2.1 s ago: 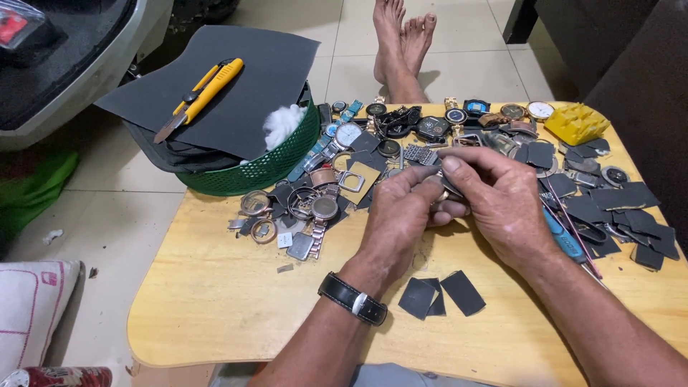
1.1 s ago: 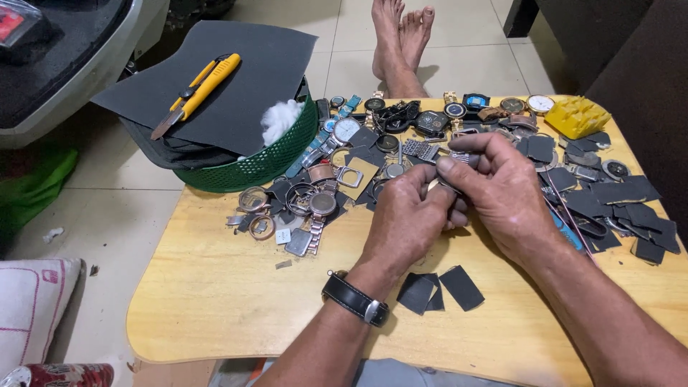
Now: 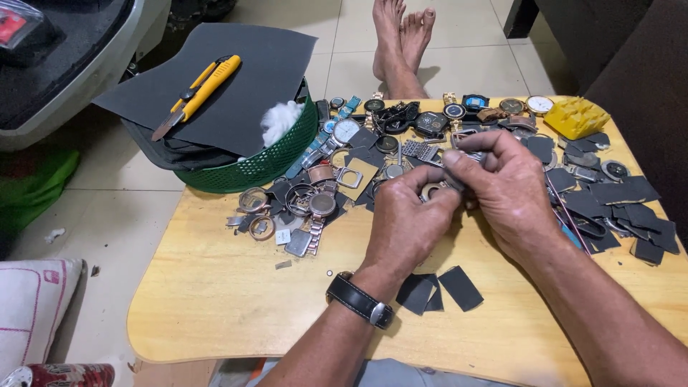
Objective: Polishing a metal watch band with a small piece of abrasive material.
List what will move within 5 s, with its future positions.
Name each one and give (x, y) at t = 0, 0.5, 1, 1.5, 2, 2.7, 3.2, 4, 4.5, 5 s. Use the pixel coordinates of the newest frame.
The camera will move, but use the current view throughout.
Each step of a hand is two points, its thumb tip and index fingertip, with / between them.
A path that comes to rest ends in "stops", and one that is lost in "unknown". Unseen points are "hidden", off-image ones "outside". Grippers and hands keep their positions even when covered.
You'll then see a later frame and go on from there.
left hand: (447, 197)/(455, 183) (440, 195)/(457, 176) (442, 194)/(454, 181) (437, 180)/(447, 177) (437, 191)/(449, 177) (446, 198)/(460, 179) (442, 177)/(454, 179) (444, 186)/(457, 183) (445, 194)/(461, 186) (440, 191)/(459, 184)
right hand: (447, 151)/(462, 141) (451, 154)/(471, 133) (451, 150)/(471, 136) (451, 152)/(460, 148) (440, 162)/(466, 127) (456, 151)/(475, 130) (449, 168)/(448, 136) (449, 167)/(456, 135) (454, 148)/(459, 138) (441, 158)/(460, 136)

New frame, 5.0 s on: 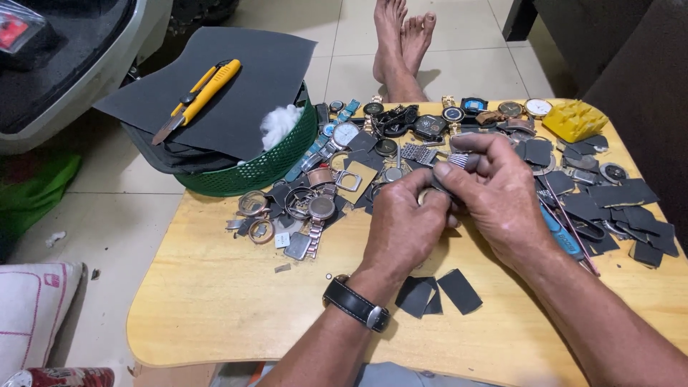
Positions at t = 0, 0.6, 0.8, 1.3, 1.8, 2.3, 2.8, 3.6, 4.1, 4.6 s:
small dark sandpaper piece: (442, 183) (461, 170) (456, 175) (453, 175) (445, 184) (444, 180) (441, 187) (445, 184) stops
left hand: (438, 194)/(457, 187) (441, 197)/(456, 185) (443, 193)/(452, 184) (436, 194)/(447, 181) (429, 185)/(444, 188) (429, 186)/(447, 191) (430, 187)/(444, 191) (440, 192)/(447, 181) (439, 194)/(445, 179) (436, 191)/(442, 175)
right hand: (439, 162)/(458, 140) (467, 149)/(478, 138) (456, 155)/(469, 137) (451, 154)/(465, 142) (439, 164)/(458, 138) (442, 161)/(460, 137) (438, 170)/(456, 139) (440, 167)/(461, 132) (444, 157)/(469, 132) (446, 156)/(447, 146)

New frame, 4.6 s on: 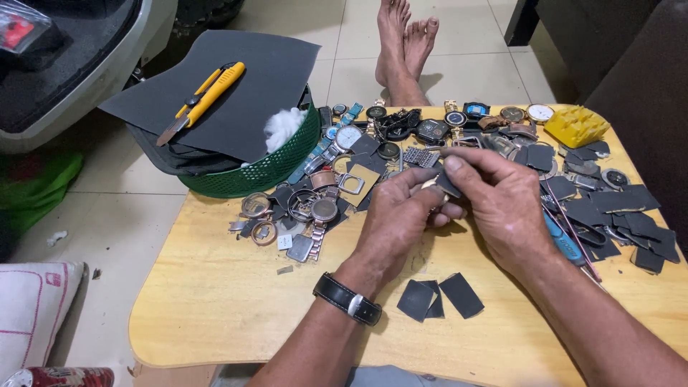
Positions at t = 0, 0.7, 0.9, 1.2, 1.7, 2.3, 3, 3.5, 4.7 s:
silver metal-band wristwatch: (435, 187) (438, 182) (447, 186) (450, 191) (448, 188) (444, 186) (438, 192) (441, 190) (434, 184)
small dark sandpaper piece: (448, 183) (451, 185) (463, 170) (456, 176) (462, 169) (454, 177) stops
left hand: (437, 194)/(443, 178) (426, 182)/(438, 178) (439, 190)/(449, 183) (441, 198)/(457, 193) (442, 195)/(456, 189) (437, 192)/(449, 190) (445, 200)/(460, 192) (448, 202)/(460, 194) (443, 191)/(448, 174)
right hand: (447, 159)/(449, 150) (450, 161)/(458, 144) (473, 151)/(480, 142) (459, 154)/(471, 146) (470, 150)/(478, 141) (454, 157)/(468, 145) (441, 161)/(445, 147) (446, 161)/(450, 144) (456, 154)/(465, 146)

